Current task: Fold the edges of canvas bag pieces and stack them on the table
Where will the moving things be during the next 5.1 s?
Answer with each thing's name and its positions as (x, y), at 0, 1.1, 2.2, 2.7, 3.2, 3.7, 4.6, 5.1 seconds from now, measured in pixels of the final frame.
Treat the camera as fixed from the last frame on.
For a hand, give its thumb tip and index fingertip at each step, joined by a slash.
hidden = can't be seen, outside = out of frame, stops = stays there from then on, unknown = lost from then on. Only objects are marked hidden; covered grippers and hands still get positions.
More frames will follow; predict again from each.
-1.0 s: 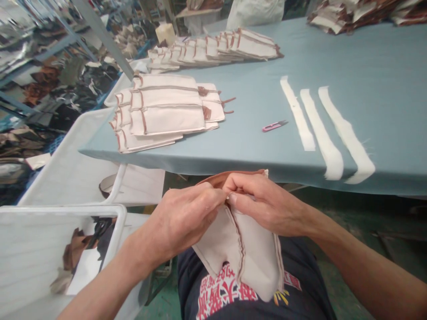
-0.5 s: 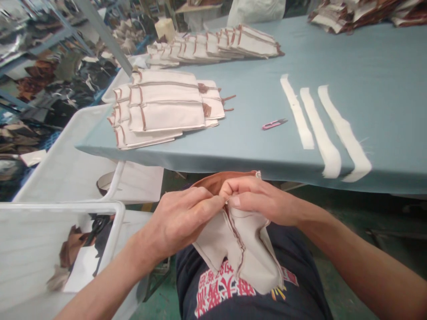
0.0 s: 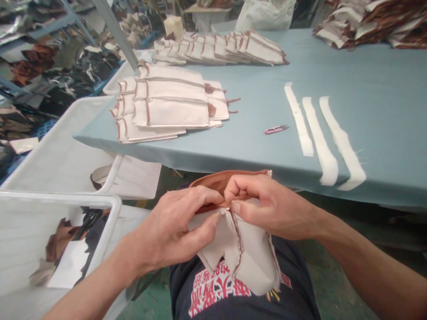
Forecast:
cream canvas bag piece with brown lining: (239, 236) (257, 230) (247, 226) (249, 226) stops
left hand: (216, 211)/(221, 210) (237, 202)/(237, 208) (233, 194)/(239, 194) (241, 193)/(237, 204) (228, 196)/(232, 205) (234, 192)/(238, 202) (228, 194)/(231, 204) (232, 198)/(239, 203)
right hand: (233, 205)/(235, 211) (254, 199)/(251, 207) (241, 182)/(255, 200) (243, 184)/(257, 202) (244, 189)/(258, 205) (245, 185)/(258, 204) (246, 196)/(256, 203) (247, 202)/(260, 209)

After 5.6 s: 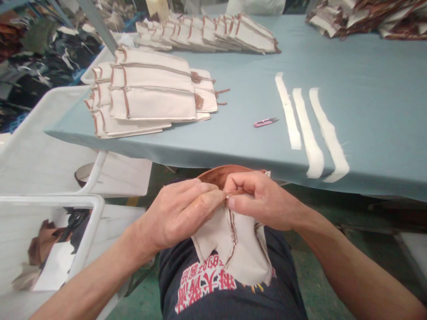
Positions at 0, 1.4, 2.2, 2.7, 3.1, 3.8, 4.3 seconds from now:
cream canvas bag piece with brown lining: (232, 231) (225, 228) (225, 229) (225, 228) (217, 227) (236, 230) (231, 229)
left hand: (214, 204)/(224, 203) (217, 190)/(207, 208) (216, 205)/(207, 218) (230, 209)/(205, 225) (191, 193)/(177, 212) (220, 195)/(219, 203) (223, 195)/(215, 207)
right hand: (231, 204)/(236, 205) (231, 185)/(233, 203) (237, 198)/(235, 209) (229, 203)/(232, 213) (247, 186)/(246, 191) (236, 191)/(240, 189) (236, 203)/(231, 189)

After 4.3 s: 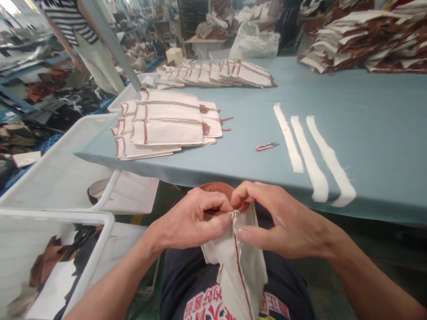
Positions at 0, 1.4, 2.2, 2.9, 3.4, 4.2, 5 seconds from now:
cream canvas bag piece with brown lining: (236, 253) (214, 269) (227, 264) (225, 256) (223, 257) (232, 257) (225, 252)
left hand: (229, 219)/(222, 230) (205, 224)/(191, 242) (219, 234)/(219, 250) (203, 224)/(209, 232) (200, 214)/(200, 225) (214, 224)/(225, 229) (216, 220)/(212, 227)
right hand: (241, 227)/(236, 214) (214, 226)/(223, 234) (228, 227)/(233, 233) (223, 221)/(228, 228) (218, 216)/(221, 222) (234, 227)/(246, 229) (233, 219)/(231, 229)

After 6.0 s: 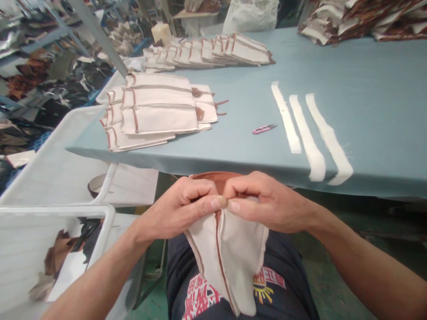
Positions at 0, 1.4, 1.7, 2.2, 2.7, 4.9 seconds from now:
cream canvas bag piece with brown lining: (227, 242) (236, 224) (229, 232) (221, 232) (226, 237) (213, 217)
left hand: (228, 201)/(197, 216) (212, 196)/(214, 202) (218, 204)/(219, 216) (216, 206)/(211, 220) (217, 205)/(214, 226) (223, 203)/(220, 226)
right hand: (226, 206)/(239, 217) (231, 188)/(241, 196) (230, 199)/(236, 206) (221, 210)/(230, 211) (227, 209)/(235, 211) (225, 227)/(233, 221)

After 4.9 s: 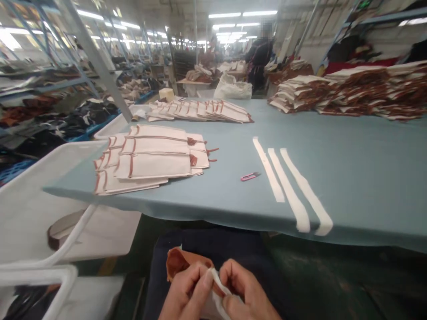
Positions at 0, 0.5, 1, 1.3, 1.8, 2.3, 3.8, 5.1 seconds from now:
cream canvas bag piece with brown lining: (206, 289) (223, 256) (236, 232) (243, 227) (246, 221) (221, 218) (209, 253) (216, 246)
pink thread snips: (251, 177) (251, 177) (251, 177) (251, 176) (251, 174) (221, 171) (214, 173) (214, 173)
long white fabric strip: (268, 169) (268, 169) (268, 169) (268, 169) (266, 164) (256, 169) (244, 178) (242, 183)
right hand: (219, 303)/(227, 293) (243, 257)/(239, 246) (266, 176)/(264, 172) (250, 171)/(248, 168) (275, 169)/(274, 170) (259, 177)/(259, 177) (235, 203)/(236, 211) (256, 150)/(258, 154)

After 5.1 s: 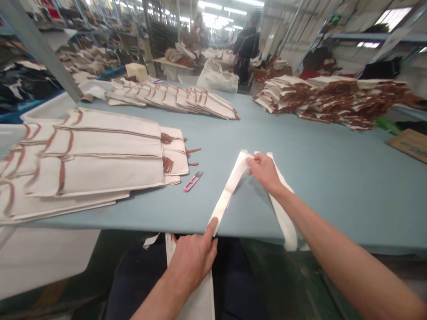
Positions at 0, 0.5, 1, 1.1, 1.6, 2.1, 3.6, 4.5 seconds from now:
cream canvas bag piece with brown lining: (193, 289) hidden hidden hidden (186, 315) outside outside outside
translucent white tape strip: (238, 171) (239, 141) (249, 105) (248, 107) (202, 240) outside outside outside
left hand: (210, 240)/(214, 219) (209, 240)/(215, 219) (211, 239)/(215, 220) (209, 240)/(211, 225) outside/(236, 258) outside/(190, 312) outside outside
right hand: (244, 158)/(246, 161) (247, 120)/(247, 124) (254, 102)/(249, 104) (253, 104)/(250, 106) (238, 231)/(232, 236) outside/(227, 318) outside outside

